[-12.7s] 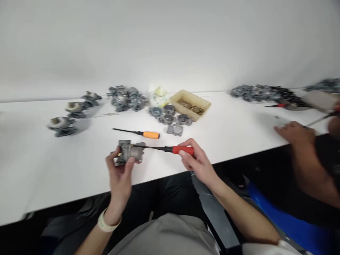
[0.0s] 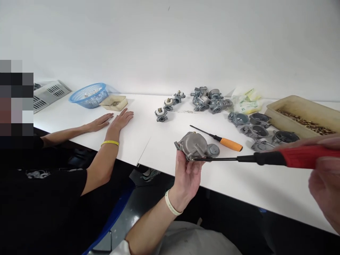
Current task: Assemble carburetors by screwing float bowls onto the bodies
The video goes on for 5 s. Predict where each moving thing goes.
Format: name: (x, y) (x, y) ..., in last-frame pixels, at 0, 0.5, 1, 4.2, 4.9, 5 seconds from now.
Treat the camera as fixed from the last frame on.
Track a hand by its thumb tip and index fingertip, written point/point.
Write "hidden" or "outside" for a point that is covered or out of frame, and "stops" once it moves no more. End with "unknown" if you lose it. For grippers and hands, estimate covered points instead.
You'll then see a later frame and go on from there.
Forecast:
red-handled screwdriver: hidden hidden (277, 152) hidden (245, 140) (243, 140)
gray carburetor with fitted float bowl: (195, 147) (199, 147) (209, 154) (203, 154) (204, 148) (202, 149)
left hand: (178, 146)/(189, 152) (184, 147)/(194, 147) (190, 153)/(205, 158) (194, 155)/(200, 159) (197, 149)/(198, 152) (197, 149)/(198, 152)

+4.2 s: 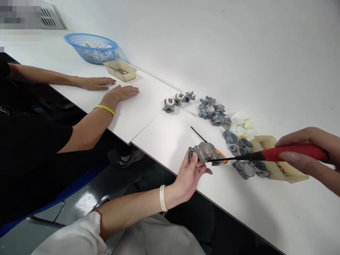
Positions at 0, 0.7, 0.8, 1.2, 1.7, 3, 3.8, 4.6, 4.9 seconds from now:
red-handled screwdriver: hidden (247, 153) (243, 153) (244, 157) (244, 160) (248, 164) (251, 180) (251, 172) (248, 170)
gray carburetor with fitted float bowl: (204, 154) (202, 149) (200, 150) (201, 151) (200, 150) (201, 152) (203, 155) (195, 104) (196, 104)
left hand: (198, 151)/(198, 157) (198, 148)/(196, 151) (198, 148)/(196, 151) (198, 149)/(196, 153) (197, 149)/(196, 153) (199, 149)/(198, 151) (200, 156)/(196, 148) (202, 104)/(198, 97) (203, 110)/(197, 98)

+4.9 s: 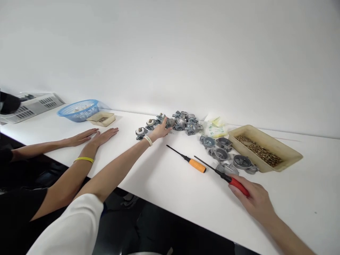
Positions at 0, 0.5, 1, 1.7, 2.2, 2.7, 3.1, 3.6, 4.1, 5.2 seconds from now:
red-handled screwdriver: (224, 176) (177, 114) (157, 116) (176, 147) (183, 163) (230, 200) (223, 191) stops
carburetor body with white float: (151, 125) (151, 125) (152, 123) (151, 143) (159, 169) (163, 173) (169, 178) (170, 181) (168, 188) (168, 193)
carburetor body with white float: (160, 118) (160, 118) (161, 119) (175, 155) (181, 169) (186, 167) stops
gray metal float bowl: (228, 169) (228, 169) (228, 169) (228, 169) (228, 169) (228, 169) (228, 169) (201, 176) (167, 191) (169, 194)
left hand: (173, 128)/(167, 119) (129, 122)/(131, 121) (153, 119)/(150, 118) (155, 152)/(156, 132) (167, 175)/(162, 158) (171, 180)/(166, 160) (173, 187)/(173, 157) (177, 195)/(165, 158) (175, 204)/(158, 161) (170, 207)/(172, 177)
right hand: (232, 183)/(230, 178) (173, 120)/(179, 125) (157, 119)/(159, 117) (173, 153)/(175, 146) (183, 170)/(183, 158) (230, 206)/(240, 205) (231, 180)/(238, 168) (203, 183)/(199, 166) (171, 196)/(168, 175) (171, 206)/(171, 181)

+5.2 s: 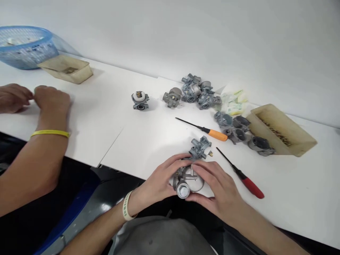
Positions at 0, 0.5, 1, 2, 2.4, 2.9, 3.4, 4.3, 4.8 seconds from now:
carburetor body with white float: (183, 178) (186, 176) (185, 175) (185, 172) (184, 173) (185, 172) (185, 173) (185, 172) (180, 168)
gray metal float bowl: (190, 182) (192, 182) (193, 180) (191, 176) (191, 176) (191, 176) (191, 176) (191, 175) (186, 170)
small brass screw: hidden hidden hidden hidden hidden hidden (202, 183) (201, 185) (197, 178)
left hand: (189, 195)/(193, 163) (191, 188)/(195, 164) (191, 193)/(196, 163) (193, 191)/(194, 161) (192, 191)/(194, 162) (192, 192)/(195, 161) (193, 191)/(194, 160) (193, 191)/(193, 160) (190, 185)/(188, 155)

